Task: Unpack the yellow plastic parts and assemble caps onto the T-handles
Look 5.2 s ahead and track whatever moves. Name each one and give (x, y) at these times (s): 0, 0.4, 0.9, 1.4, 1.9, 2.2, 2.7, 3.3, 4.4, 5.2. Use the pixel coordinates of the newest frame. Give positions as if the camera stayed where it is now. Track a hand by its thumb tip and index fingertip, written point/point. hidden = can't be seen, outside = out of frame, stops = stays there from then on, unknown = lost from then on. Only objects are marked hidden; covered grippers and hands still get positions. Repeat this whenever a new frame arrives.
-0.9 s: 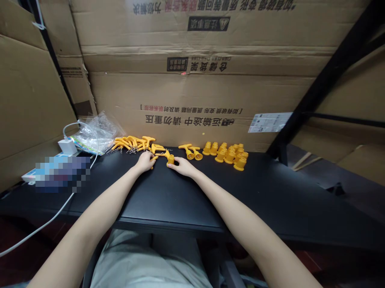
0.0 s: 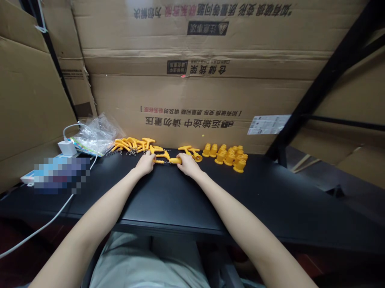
yellow plastic cap: (175, 161) (179, 159) (181, 156) (174, 156) (174, 156) (173, 154) (174, 155) (173, 153) (198, 147) (183, 155)
yellow T-handle corkscrew: (158, 162) (157, 161) (152, 158) (157, 156) (157, 156) (157, 153) (157, 154) (156, 153) (188, 140) (180, 148)
left hand: (153, 163)/(155, 161) (153, 162)/(154, 161) (153, 159)/(155, 157) (158, 159)/(159, 155) (156, 159)/(159, 155) (156, 156)/(159, 152) (160, 157)/(158, 153) (159, 155)/(158, 152) (161, 158)/(161, 149) (161, 160)/(162, 155)
right hand: (180, 163)/(175, 160) (183, 163)/(179, 159) (184, 159)/(180, 155) (177, 158)/(173, 154) (175, 161)/(173, 152) (175, 153)/(177, 156) (177, 148)/(174, 154) (176, 150)/(173, 151) (194, 151)/(194, 144) (180, 160)/(178, 153)

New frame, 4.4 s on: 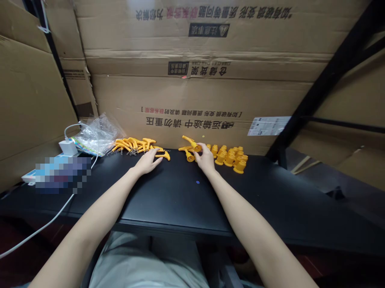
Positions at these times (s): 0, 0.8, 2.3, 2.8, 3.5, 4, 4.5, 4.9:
yellow plastic cap: (198, 148) (183, 155) (184, 157) hidden hidden hidden hidden hidden
yellow T-handle corkscrew: (189, 141) (180, 148) stops
yellow plastic cap: (239, 166) (239, 166) (208, 145) (182, 154) (177, 159) (179, 156) (175, 158) (173, 155)
yellow T-handle corkscrew: (165, 156) (165, 156) (155, 161) (152, 156) (157, 156) (155, 155) (159, 158) (157, 155)
left hand: (162, 158)/(162, 150) (162, 161)/(162, 156) (158, 153)/(157, 149) (154, 157)/(157, 154) (151, 157)/(154, 155) (153, 157)/(155, 154) (158, 160)/(161, 155) (156, 157)/(158, 152)
right hand: (195, 152)/(195, 145) (181, 160)/(179, 153) (202, 142)/(208, 136) (175, 157)/(178, 153) (174, 161)/(172, 155) (178, 159)/(173, 151) (175, 161)/(171, 151) (175, 157)/(177, 155)

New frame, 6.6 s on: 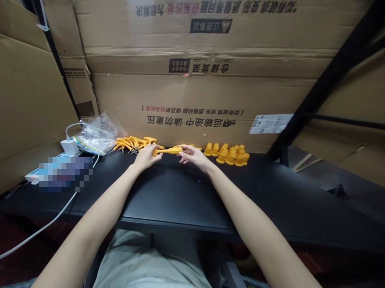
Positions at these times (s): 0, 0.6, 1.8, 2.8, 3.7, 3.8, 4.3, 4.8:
yellow T-handle corkscrew: (159, 151) (159, 151) (160, 151) (177, 142) (173, 147) (173, 148) stops
yellow plastic cap: (221, 158) (221, 158) (221, 158) (221, 158) (221, 158) (221, 158) (212, 162) (203, 166)
left hand: (161, 154)/(160, 149) (161, 154)/(160, 149) (163, 154)/(161, 149) (163, 155)/(162, 147) (155, 156)/(158, 155) (153, 156)/(158, 153) (153, 154)/(160, 150) (155, 154)/(155, 156)
right hand: (179, 154)/(177, 146) (178, 150)/(178, 152) (179, 144)/(176, 153) (181, 155)/(178, 149) (177, 157)/(175, 148) (180, 155)/(178, 147) (213, 155)/(215, 148) (200, 163)/(198, 159)

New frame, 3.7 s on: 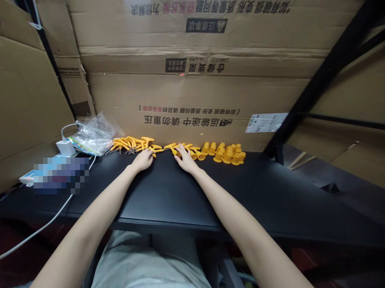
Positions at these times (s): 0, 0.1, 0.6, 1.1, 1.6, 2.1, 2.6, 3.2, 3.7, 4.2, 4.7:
yellow plastic cap: (218, 157) (218, 157) (209, 161) (200, 165) (176, 158) (172, 154) (171, 153) stops
yellow T-handle corkscrew: hidden hidden hidden hidden (148, 155) (152, 153) (156, 151) stops
left hand: (152, 156)/(156, 155) (150, 156)/(156, 153) (150, 154)/(158, 150) (152, 154)/(152, 155) (149, 148)/(151, 151) (152, 149)/(154, 152) (155, 153)/(153, 142) (156, 155)/(155, 151) stops
right hand: (175, 156)/(173, 148) (177, 154)/(175, 146) (210, 154)/(212, 147) (197, 162)/(196, 159) (177, 161)/(174, 156) (172, 157)/(168, 151) (170, 155)/(168, 148) (174, 147)/(175, 159) (175, 144)/(174, 157) (174, 148)/(175, 153) (172, 149)/(172, 151)

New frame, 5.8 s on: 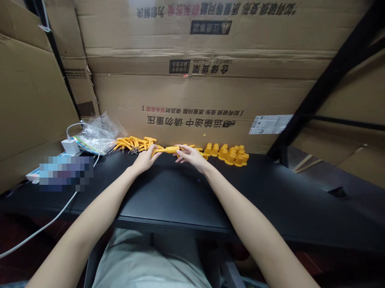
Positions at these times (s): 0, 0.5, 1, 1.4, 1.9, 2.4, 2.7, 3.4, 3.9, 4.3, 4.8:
yellow plastic cap: (172, 150) (172, 150) (173, 150) (187, 146) (174, 154) stops
yellow T-handle corkscrew: (158, 151) (158, 151) (159, 152) (174, 140) (169, 147) stops
yellow plastic cap: (230, 159) (230, 159) (230, 159) (230, 159) (230, 159) (230, 159) (230, 159) (235, 159) (237, 159) (215, 145) (179, 156)
left hand: (160, 153)/(158, 150) (160, 153)/(158, 151) (161, 155)/(159, 150) (161, 157)/(159, 143) (162, 160)/(163, 151) (163, 162)/(163, 155) (162, 163)/(162, 161) (162, 164)/(162, 164) (162, 164)/(162, 165) (162, 164)/(162, 164) (157, 152)/(159, 150)
right hand: (176, 151)/(174, 146) (175, 151)/(174, 147) (176, 150)/(177, 149) (181, 149)/(185, 143) (175, 157)/(170, 151) (168, 157)/(167, 152) (167, 157)/(167, 150) (233, 153)/(237, 143) (236, 158)/(240, 156) (215, 145)/(218, 140) (181, 160)/(176, 154)

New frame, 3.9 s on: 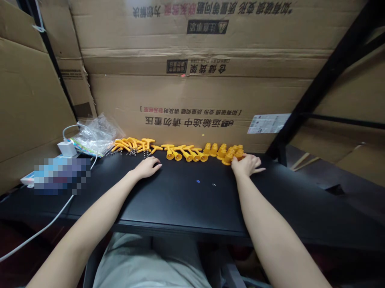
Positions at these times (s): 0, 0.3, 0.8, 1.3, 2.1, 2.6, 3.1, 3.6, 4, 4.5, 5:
yellow plastic cap: (236, 158) (213, 145) (177, 157) (177, 158) (174, 157) (174, 157) (176, 153) (174, 155) (175, 153) stops
left hand: (161, 165)/(161, 166) (161, 165)/(161, 165) (156, 153)/(157, 151) unknown
right hand: (235, 158)/(239, 155) (214, 145)/(217, 140) (179, 161)/(175, 154) (178, 161)/(175, 156) (177, 161)/(173, 155) (175, 160)/(171, 155) (177, 155)/(175, 149) (176, 158)/(175, 152) (178, 148)/(178, 156) (178, 149)/(177, 154) (178, 151)/(177, 149)

